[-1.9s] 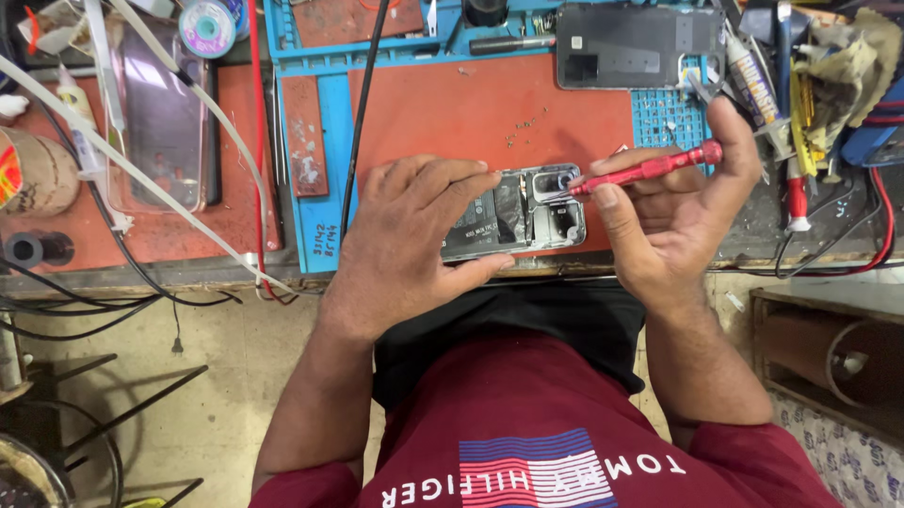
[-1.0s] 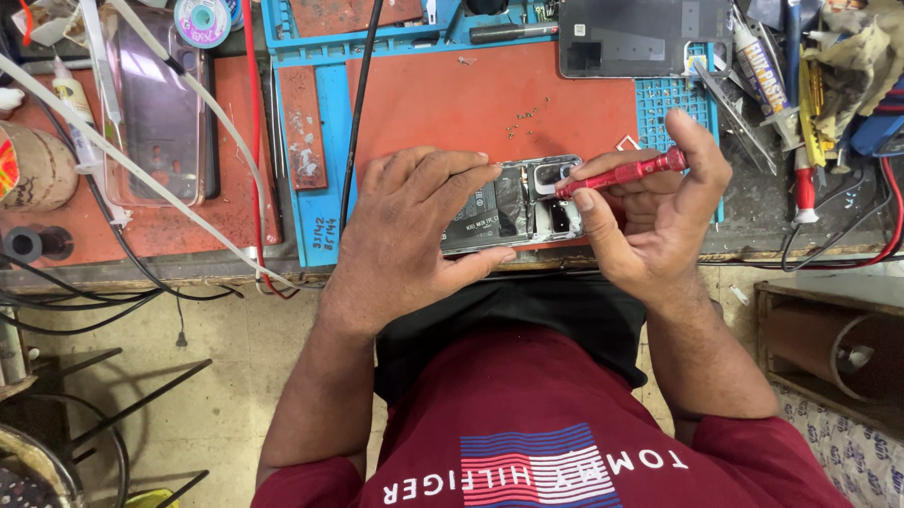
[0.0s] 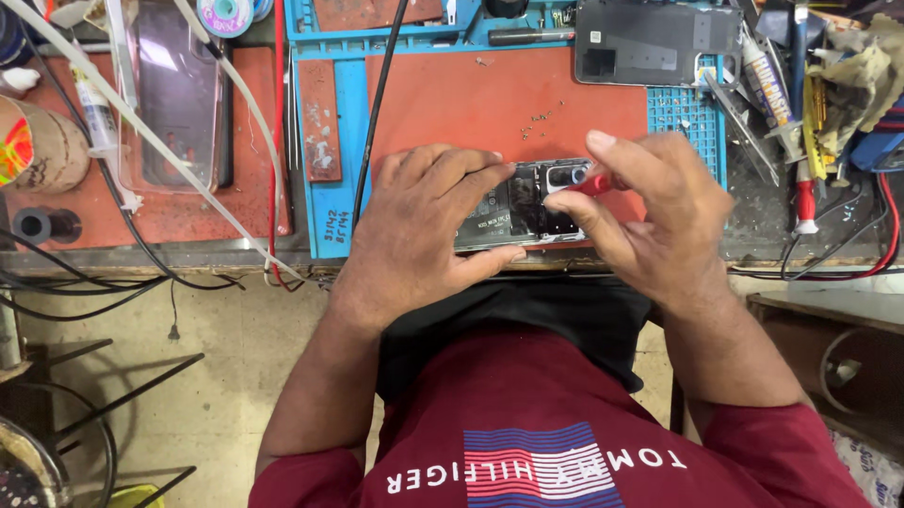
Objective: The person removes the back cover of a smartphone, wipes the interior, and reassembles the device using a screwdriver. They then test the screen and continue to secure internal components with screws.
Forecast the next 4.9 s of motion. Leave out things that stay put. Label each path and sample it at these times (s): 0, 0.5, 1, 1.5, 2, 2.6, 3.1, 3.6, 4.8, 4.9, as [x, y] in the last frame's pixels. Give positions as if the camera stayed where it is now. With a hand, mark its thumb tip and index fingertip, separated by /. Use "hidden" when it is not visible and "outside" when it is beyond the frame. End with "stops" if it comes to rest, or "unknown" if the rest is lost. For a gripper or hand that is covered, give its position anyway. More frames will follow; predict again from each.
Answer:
red precision screwdriver: [590, 185] [586, 191] [626, 149] [619, 111] [637, 145] [631, 144] [583, 137] [583, 142] [703, 127] [736, 139]
left hand: [518, 260]/[504, 167] [518, 260]/[506, 167] [519, 260]/[506, 167] [522, 258]/[511, 164] [521, 256]/[512, 163] [523, 258]/[511, 165] [523, 255]/[511, 158] [521, 253]/[512, 164] [506, 255]/[513, 141] [501, 254]/[509, 138]
right hand: [561, 203]/[602, 137] [555, 207]/[600, 142] [586, 162]/[671, 82] [589, 125]/[691, 53] [601, 159]/[706, 92] [591, 160]/[691, 88] [558, 154]/[585, 81] [550, 153]/[577, 81] [661, 141]/[766, 57] [695, 179]/[763, 105]

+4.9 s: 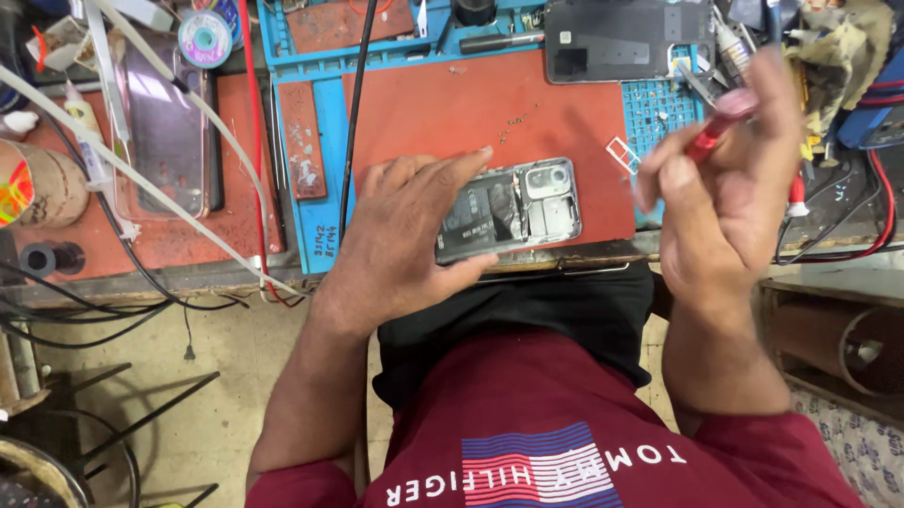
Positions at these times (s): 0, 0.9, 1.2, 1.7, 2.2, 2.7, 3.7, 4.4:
smartphone with exposed interior: [494, 210] [500, 277] [505, 263] [514, 256] [514, 259] [511, 268] stops
red precision screwdriver: [706, 138] [554, 138] [585, 162] [668, 120] [619, 100] [586, 169] [589, 176] [598, 193]
left hand: [486, 263]/[481, 150] [475, 267]/[467, 210] [483, 259]/[412, 180] [503, 251]/[468, 185] [503, 252]/[470, 187] [502, 247]/[493, 211] [498, 243]/[495, 236] [505, 249]/[481, 199]
right hand: [669, 179]/[730, 104] [555, 137]/[532, 105] [591, 154]/[567, 109] [642, 118]/[670, 105] [590, 116]/[678, 53] [561, 197]/[640, 109] [560, 201]/[640, 115] [566, 209]/[651, 150]

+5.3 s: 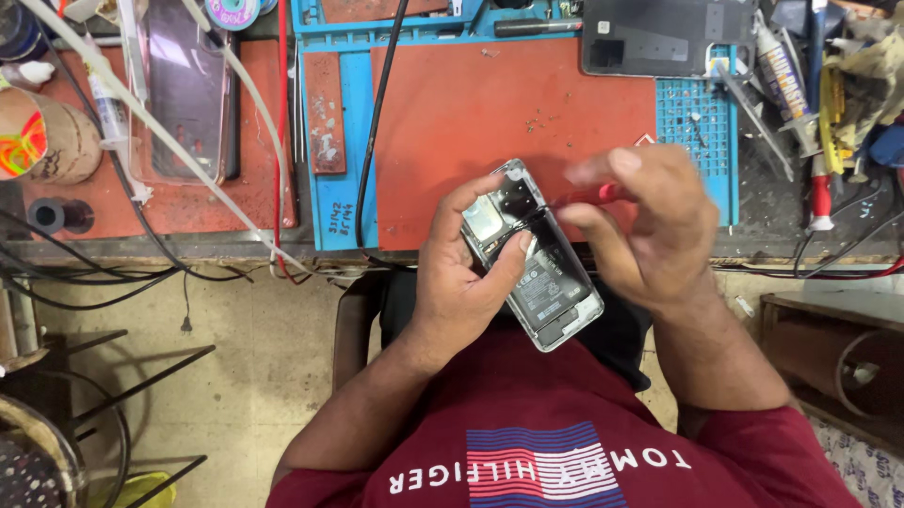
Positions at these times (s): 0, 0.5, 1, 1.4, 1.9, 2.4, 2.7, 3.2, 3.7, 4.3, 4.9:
red precision screwdriver: [599, 195] [594, 188] [595, 195] [637, 96] [633, 101] [611, 147] [603, 151] [601, 154] [600, 158] [587, 166] [558, 158]
left hand: [525, 240]/[501, 178] [524, 242]/[500, 176] [524, 241]/[500, 175] [525, 235]/[503, 174] [524, 236]/[502, 175] [522, 238]/[500, 175] [522, 240]/[498, 176] [521, 241]/[499, 177] [523, 241]/[498, 177] [523, 241]/[500, 177] [516, 244]/[441, 146]
right hand: [567, 212]/[616, 154] [588, 205]/[621, 152] [573, 230]/[620, 166] [610, 111]/[716, 42] [601, 116]/[698, 52] [574, 165]/[676, 89] [565, 171]/[660, 99] [565, 173]/[647, 98] [566, 176]/[654, 112] [550, 181]/[632, 124] [540, 173]/[575, 106]

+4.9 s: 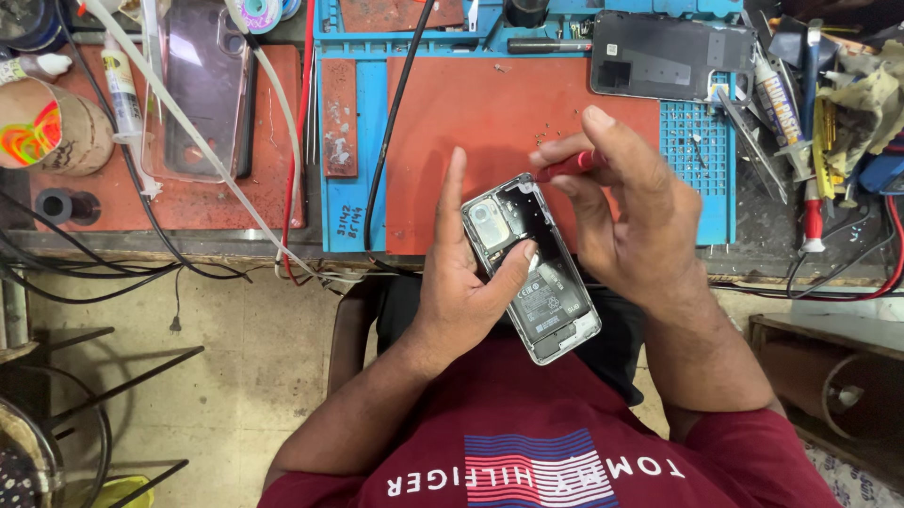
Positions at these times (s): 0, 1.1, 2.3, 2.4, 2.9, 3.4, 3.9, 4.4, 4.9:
smartphone with exposed interior: [531, 268] [531, 268] [532, 266] [531, 265] [521, 283] [522, 288] stops
red precision screwdriver: [572, 165] [587, 160] [583, 159] [601, 156] [663, 132] [658, 148] [584, 161] stops
left hand: [525, 249]/[456, 152] [527, 250]/[462, 154] [528, 248]/[463, 151] [527, 247]/[463, 151] [514, 236]/[499, 175] [518, 241]/[523, 206] [523, 246]/[526, 217] stops
right hand: [552, 180]/[593, 116] [556, 181]/[611, 99] [557, 179]/[623, 98] [565, 173]/[649, 94] [634, 144]/[743, 88] [618, 159]/[742, 89] [563, 187]/[632, 108] stops

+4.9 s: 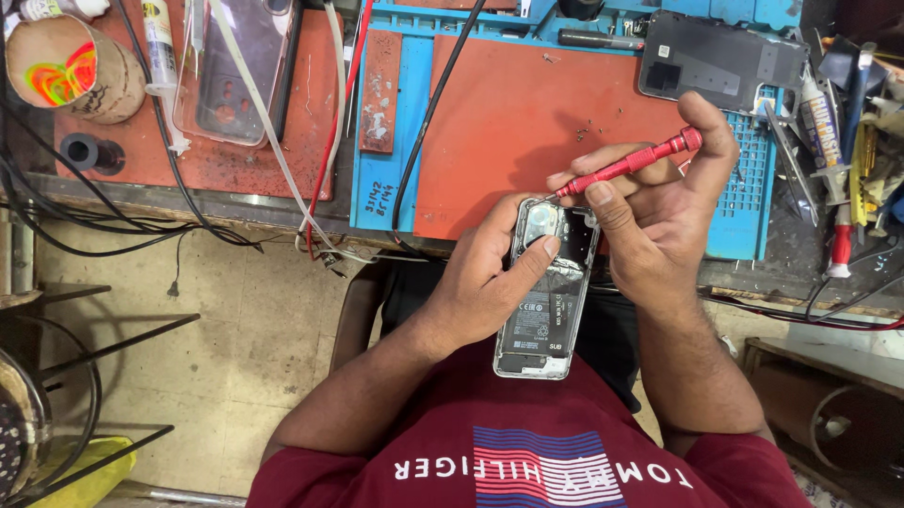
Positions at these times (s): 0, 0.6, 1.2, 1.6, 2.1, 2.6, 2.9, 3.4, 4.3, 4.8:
smartphone with exposed interior: [547, 289] [545, 290] [544, 292] [544, 292] [543, 288] [538, 215] [551, 192] [559, 194] [550, 198] [559, 197]
red precision screwdriver: [626, 165] [612, 194] [565, 203] [567, 199] [568, 203] [693, 262] [738, 250] [765, 175] [738, 145] [736, 174]
left hand: [552, 242]/[554, 215] [550, 243]/[550, 215] [550, 242]/[552, 212] [548, 241]/[549, 209] [548, 239]/[547, 203] [503, 212]/[467, 163] [521, 228]/[470, 116] [552, 258]/[553, 172] [582, 256]/[582, 179] [586, 254]/[585, 178]
right hand: [598, 184]/[685, 115] [577, 210]/[641, 153] [556, 213]/[585, 168] [529, 214]/[570, 149] [527, 211]/[572, 156] [628, 271]/[678, 202] [744, 235]/[718, 229] [726, 161]/[775, 152] [689, 151]/[829, 117] [693, 177]/[817, 152]

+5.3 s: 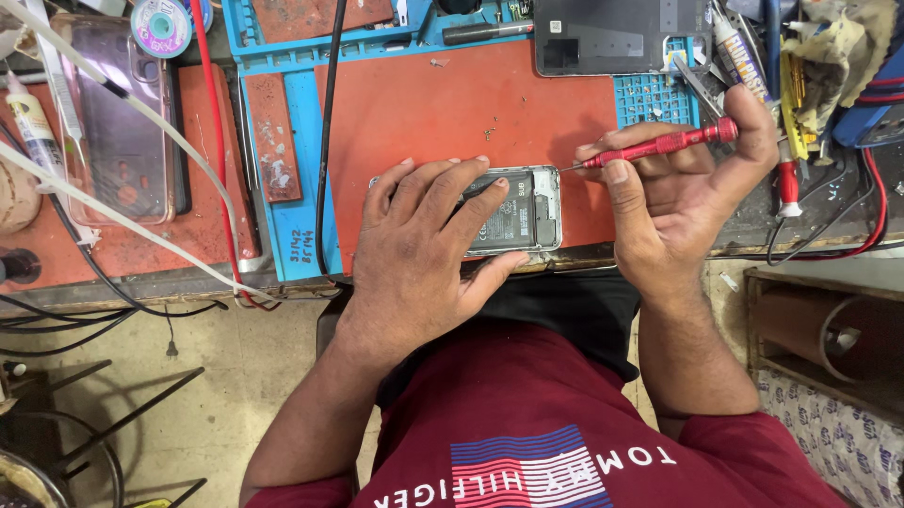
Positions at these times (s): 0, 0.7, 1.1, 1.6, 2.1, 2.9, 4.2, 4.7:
red precision screwdriver: [653, 147] [648, 152] [650, 150] [639, 153] [603, 146] stops
right hand: [613, 158]/[724, 111] [607, 158]/[718, 114] [608, 157]/[723, 114] [599, 159]/[700, 115] [560, 161]/[629, 97] [561, 164]/[625, 93] [562, 172]/[624, 100] [566, 168]/[631, 102]

